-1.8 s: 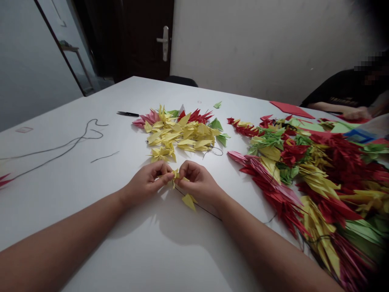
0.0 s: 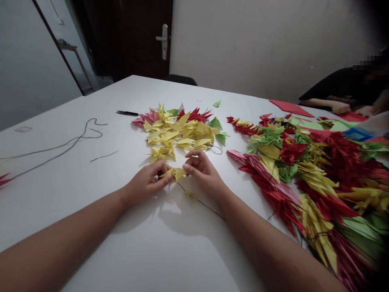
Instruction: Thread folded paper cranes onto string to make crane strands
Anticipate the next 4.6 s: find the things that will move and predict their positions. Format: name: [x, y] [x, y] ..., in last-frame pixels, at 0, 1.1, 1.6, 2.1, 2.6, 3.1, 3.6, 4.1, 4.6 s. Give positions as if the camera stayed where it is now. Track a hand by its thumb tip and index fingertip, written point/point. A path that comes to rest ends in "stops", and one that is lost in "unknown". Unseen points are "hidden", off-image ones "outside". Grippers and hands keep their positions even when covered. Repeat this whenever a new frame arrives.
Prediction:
strand of yellow paper cranes on string: [175, 174] [172, 171] [173, 172] [173, 170] [171, 174] [167, 166] [176, 174] [179, 174] [180, 176]
left hand: [173, 176]/[163, 179] [170, 173]/[160, 177] [170, 173]/[161, 178] [170, 176]/[162, 180] [166, 177]/[163, 178] [187, 198]/[171, 193] [181, 185]/[177, 191] [183, 186]/[177, 193] [184, 191]/[174, 196]
right hand: [184, 166]/[187, 159] [181, 198]/[179, 191] [180, 191]/[180, 193] [195, 176]/[197, 178] [190, 187]/[193, 187] [189, 184]/[192, 189] [188, 189]/[191, 188] [190, 189]/[191, 190] [186, 199]/[191, 195]

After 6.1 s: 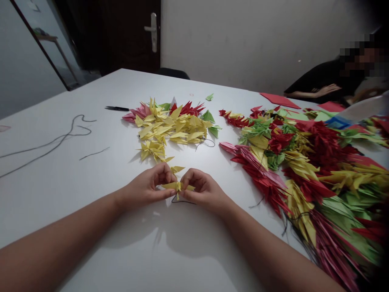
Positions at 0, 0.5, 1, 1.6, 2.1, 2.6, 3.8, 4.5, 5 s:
left hand: [176, 191]/[167, 182] [178, 184]/[174, 181] [179, 185]/[172, 190] [179, 183]/[175, 188] [181, 187]/[172, 192] [180, 186]/[171, 192] [179, 191]/[171, 192] [180, 199]/[169, 200] [180, 196]/[169, 197]
right hand: [178, 193]/[186, 187] [179, 190]/[186, 183] [177, 192]/[183, 188] [181, 186]/[186, 182] [180, 186]/[184, 179] [181, 185]/[185, 178] [184, 192]/[185, 180] [180, 194]/[181, 184] [183, 188]/[183, 183]

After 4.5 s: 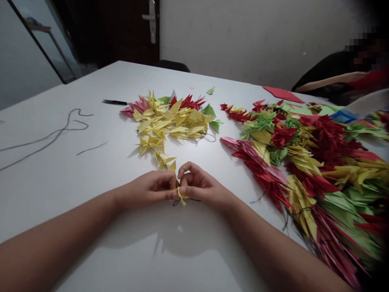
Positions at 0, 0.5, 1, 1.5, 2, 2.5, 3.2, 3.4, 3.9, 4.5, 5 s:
strand of yellow paper cranes on string: [171, 166] [170, 166] [169, 164] [169, 164] [167, 170] [189, 177] [206, 170] [208, 171] [191, 179] [159, 177] [182, 181]
left hand: [179, 195]/[169, 196] [179, 191]/[169, 192] [178, 187]/[169, 190] [171, 171]/[164, 175] [170, 175]/[165, 175] [146, 154]/[151, 143] [167, 163]/[164, 143] [168, 159]/[169, 149] [120, 163]/[123, 161] [106, 165]/[113, 154] [105, 162]/[109, 159]
right hand: [180, 190]/[180, 179] [182, 183]/[182, 178] [181, 184]/[184, 178] [183, 167]/[179, 176] [199, 183]/[202, 199] [282, 197]/[274, 209] [328, 191]/[319, 203] [328, 192]/[314, 204] unknown

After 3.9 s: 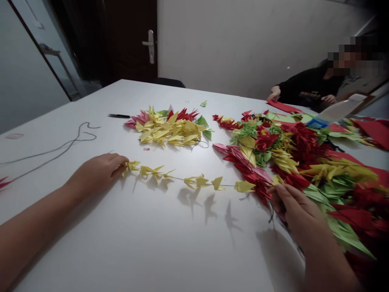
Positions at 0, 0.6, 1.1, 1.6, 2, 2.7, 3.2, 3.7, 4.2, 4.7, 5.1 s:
strand of yellow paper cranes on string: [188, 181] [160, 178] [180, 182] [174, 182] [157, 176] [172, 180] [159, 176] [159, 176] [154, 175] [152, 173] [152, 173]
left hand: [127, 166]/[129, 166] [114, 169]/[120, 160] [114, 167]/[117, 164] [110, 165]/[114, 162] [120, 173]/[121, 164] [124, 174]/[126, 169] [118, 174]/[119, 158] [112, 168]/[113, 167] [106, 165]/[108, 164] [105, 163]/[106, 157] [102, 161]/[106, 157]

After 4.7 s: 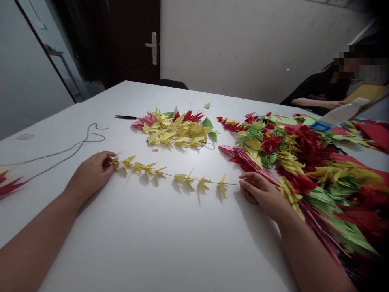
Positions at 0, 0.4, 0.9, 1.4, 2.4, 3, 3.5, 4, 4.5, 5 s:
strand of yellow paper cranes on string: [162, 174] [162, 173] [163, 172] [161, 167] [161, 167] [161, 168] [160, 167] [162, 165] [162, 157] [163, 155]
left hand: [115, 163]/[115, 158] [113, 162]/[116, 158] [113, 161]/[117, 156] [114, 156]/[115, 152] [120, 166]/[117, 151] [128, 169]/[125, 149] [142, 173]/[139, 154] [149, 165]/[147, 150] [155, 161]/[148, 144] [169, 167]/[165, 149]
right hand: [239, 180]/[240, 179] [239, 178]/[240, 177] [238, 177]/[240, 176] [238, 178]/[239, 174] [235, 177]/[236, 176] [235, 177]/[236, 176] [235, 178]/[234, 176] [235, 172]/[233, 171] [229, 158]/[226, 158] [227, 159]/[225, 159]

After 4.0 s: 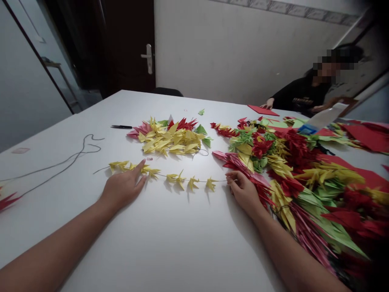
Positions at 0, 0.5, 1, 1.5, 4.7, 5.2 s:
strand of yellow paper cranes on string: [157, 174] [157, 165] stops
left hand: [144, 174]/[142, 159] [149, 170]/[143, 153] [163, 175]/[160, 157] [174, 173]/[170, 156] unknown
right hand: [227, 178]/[226, 176] [221, 165]/[219, 164] stops

